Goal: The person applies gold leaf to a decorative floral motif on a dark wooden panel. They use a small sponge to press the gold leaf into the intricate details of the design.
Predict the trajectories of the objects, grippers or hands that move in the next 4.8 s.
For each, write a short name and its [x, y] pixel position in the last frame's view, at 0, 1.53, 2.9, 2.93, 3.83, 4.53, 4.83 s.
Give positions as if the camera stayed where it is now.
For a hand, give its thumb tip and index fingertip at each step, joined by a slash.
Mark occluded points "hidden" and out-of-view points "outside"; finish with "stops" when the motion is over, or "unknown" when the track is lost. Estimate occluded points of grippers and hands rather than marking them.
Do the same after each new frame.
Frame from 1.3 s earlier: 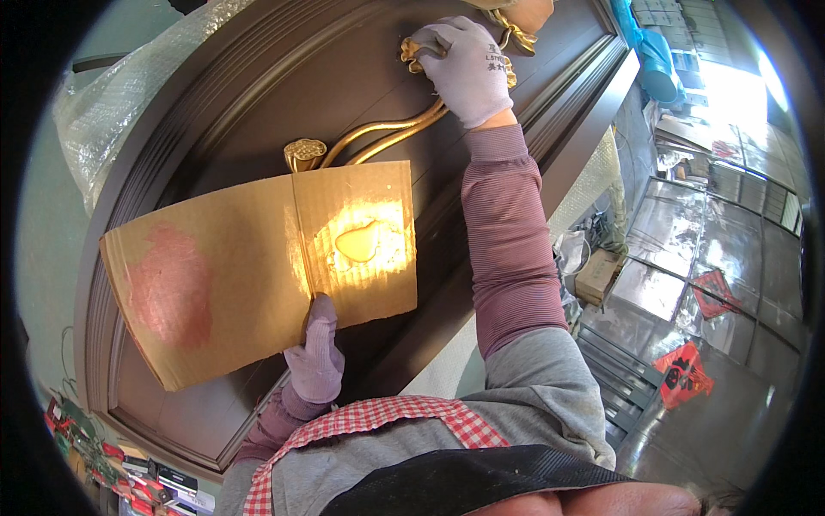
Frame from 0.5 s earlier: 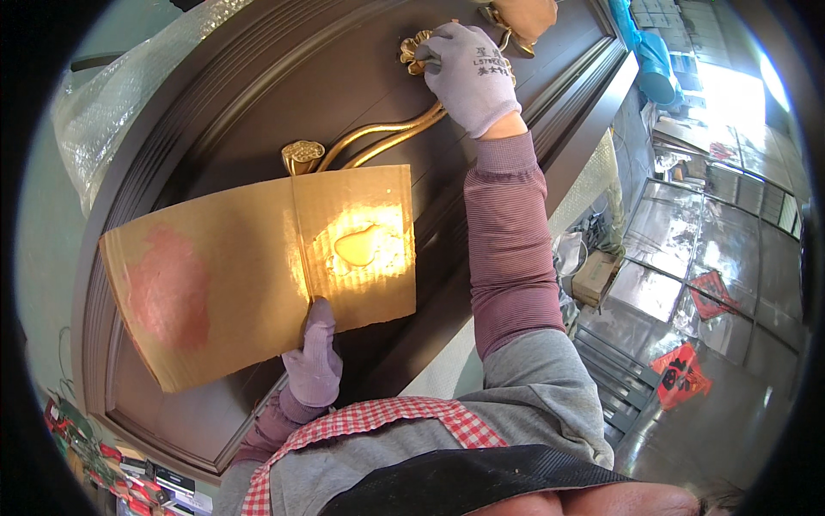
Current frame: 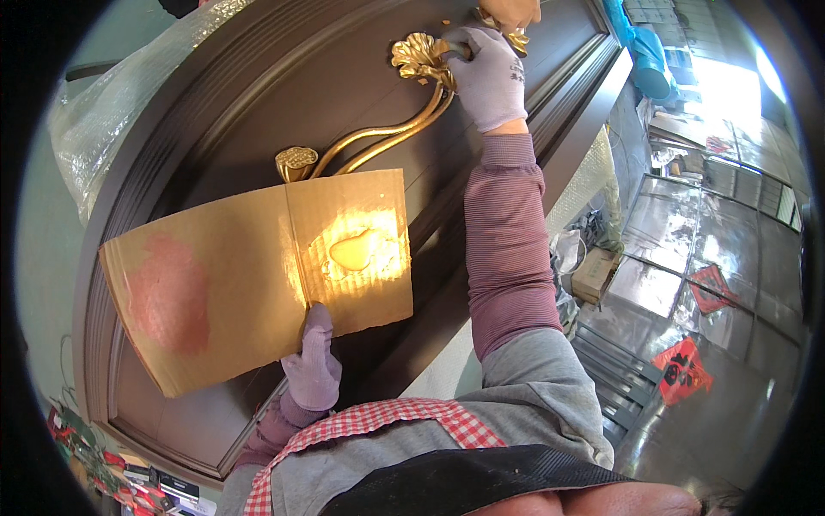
small gold-stained sponge: [451, 50] [418, 44] [427, 43] [431, 44] [428, 48] [420, 53] [460, 39]
right hand: [450, 53]/[448, 38] [420, 42]/[416, 32] [424, 45]/[421, 33] [426, 45]/[425, 33] [433, 57]/[423, 46] [433, 56]/[420, 50] [466, 52]/[465, 33]

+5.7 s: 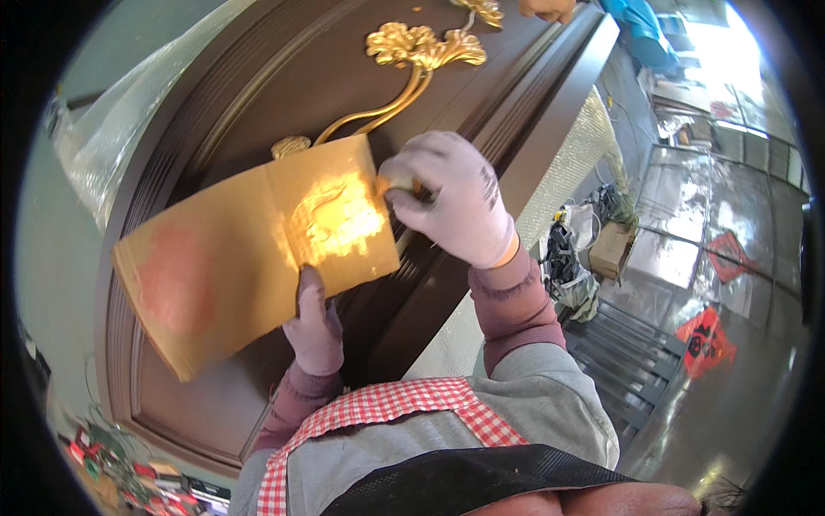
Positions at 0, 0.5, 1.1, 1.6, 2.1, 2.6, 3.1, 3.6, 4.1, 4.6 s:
cardboard palette with gold and pink patches: [255, 248] [263, 252] [266, 254] [268, 254] [271, 256] [271, 256] [272, 255] [273, 255] [271, 256] [261, 255]
small gold-stained sponge: [400, 184] [438, 52] [433, 53] [442, 52] [428, 55] [430, 37] [422, 35] [412, 36] [397, 42] [400, 38]
left hand: [326, 289]/[310, 265] [315, 302]/[312, 275] [318, 305]/[315, 277] [320, 307]/[316, 279] [315, 315]/[315, 284] [320, 313]/[314, 284] [321, 307]/[324, 291] [321, 311]/[325, 293] [321, 310]/[325, 302] [324, 300]/[315, 275]
right hand: [400, 189]/[395, 171] [437, 57]/[434, 41] [429, 59]/[425, 49] [434, 59]/[438, 47] [427, 62]/[431, 50] [431, 40]/[426, 25] [421, 37]/[414, 32] [412, 40]/[404, 33] [402, 46]/[391, 39] [405, 51]/[399, 35]

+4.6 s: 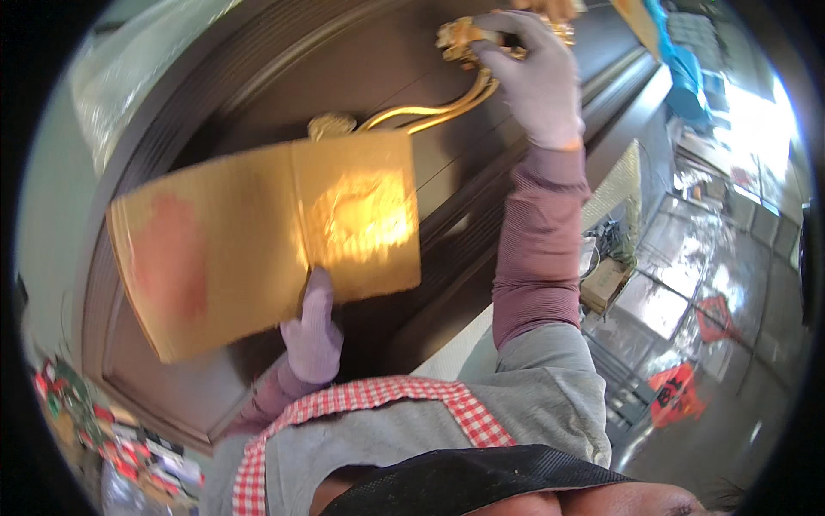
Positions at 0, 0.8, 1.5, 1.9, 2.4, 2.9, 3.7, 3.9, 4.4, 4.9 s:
small gold-stained sponge: [480, 37] [427, 160] [526, 64] [531, 64] [532, 60] [527, 52] [525, 51] [555, 60] [543, 71] [547, 69]
left hand: [328, 296]/[325, 269] [315, 291]/[309, 259] [309, 293]/[309, 272] stops
right hand: [481, 52]/[479, 33] [435, 158]/[431, 143] [522, 63]/[524, 52] [525, 63]/[526, 53] [526, 60]/[526, 51] [527, 50]/[528, 39] [525, 48]/[523, 42] [548, 59]/[549, 50] [538, 70]/[541, 61] [534, 72]/[535, 63]

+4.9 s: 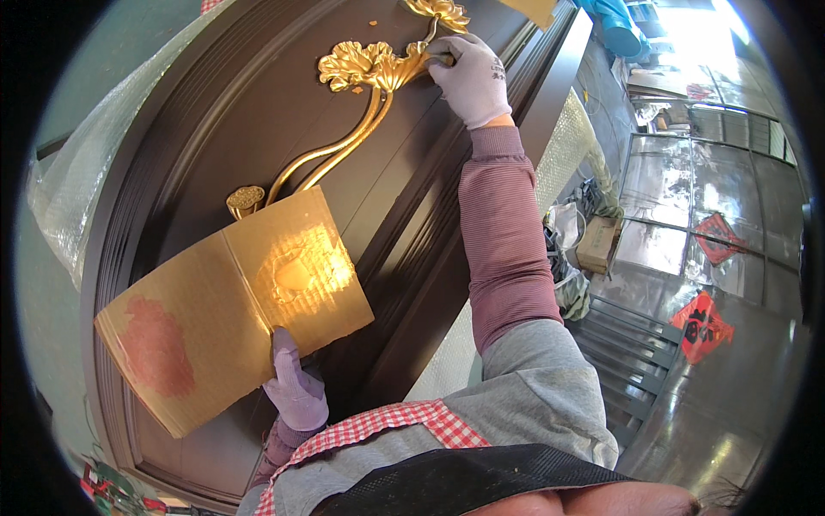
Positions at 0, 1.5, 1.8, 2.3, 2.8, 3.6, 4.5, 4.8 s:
small gold-stained sponge: [437, 58] [396, 45] [388, 47] [389, 46] [394, 50] [365, 51] [361, 50] [368, 43]
right hand: [425, 67]/[423, 58] [396, 42]/[388, 35] [386, 44]/[378, 37] [388, 44]/[381, 39] [393, 45]/[387, 42] [366, 45]/[356, 39] stops

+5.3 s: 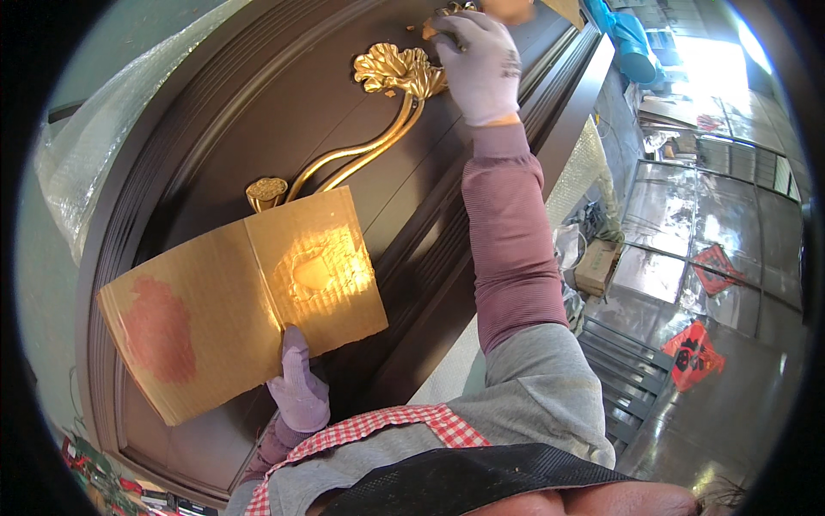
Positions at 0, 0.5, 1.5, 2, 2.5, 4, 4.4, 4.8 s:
small gold-stained sponge: [438, 32] [453, 68] [401, 162] [342, 249] [511, 97] [468, 81] [495, 78] [477, 81]
left hand: [301, 354]/[293, 326] [296, 355]/[295, 327] [306, 339]/[297, 309] [306, 334]/[305, 313] [292, 345]/[284, 319] [296, 361]/[285, 340] [297, 363]/[285, 340] [289, 355]/[284, 343]
right hand: [438, 40]/[435, 28] [443, 72]/[439, 58] [405, 173]/[401, 146] [353, 261]/[338, 253] [505, 107]/[516, 89] [462, 86]/[464, 77] [488, 85]/[491, 72] [472, 89]/[474, 77]

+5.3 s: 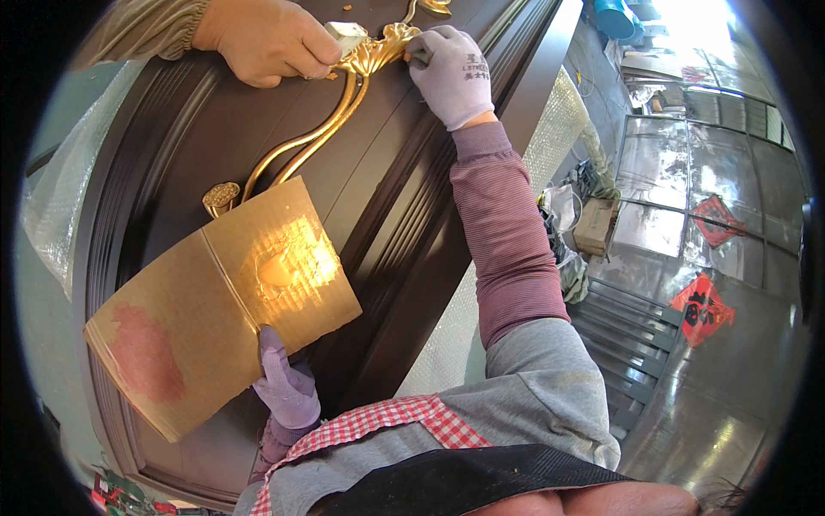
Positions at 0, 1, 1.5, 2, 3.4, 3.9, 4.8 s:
small gold-stained sponge: [416, 54] [446, 38] [419, 34] [422, 32] [408, 24] [400, 28] [421, 18]
left hand: [278, 359]/[266, 346] [282, 357]/[264, 341] [282, 361]/[266, 343] [283, 358]/[267, 340] [284, 357]/[267, 327] stops
right hand: [420, 56]/[419, 44] [443, 43]/[442, 32] [421, 40]/[417, 30] [419, 34]/[415, 25] [404, 22]/[400, 14] [398, 27]/[389, 16] [419, 19]/[416, 9]

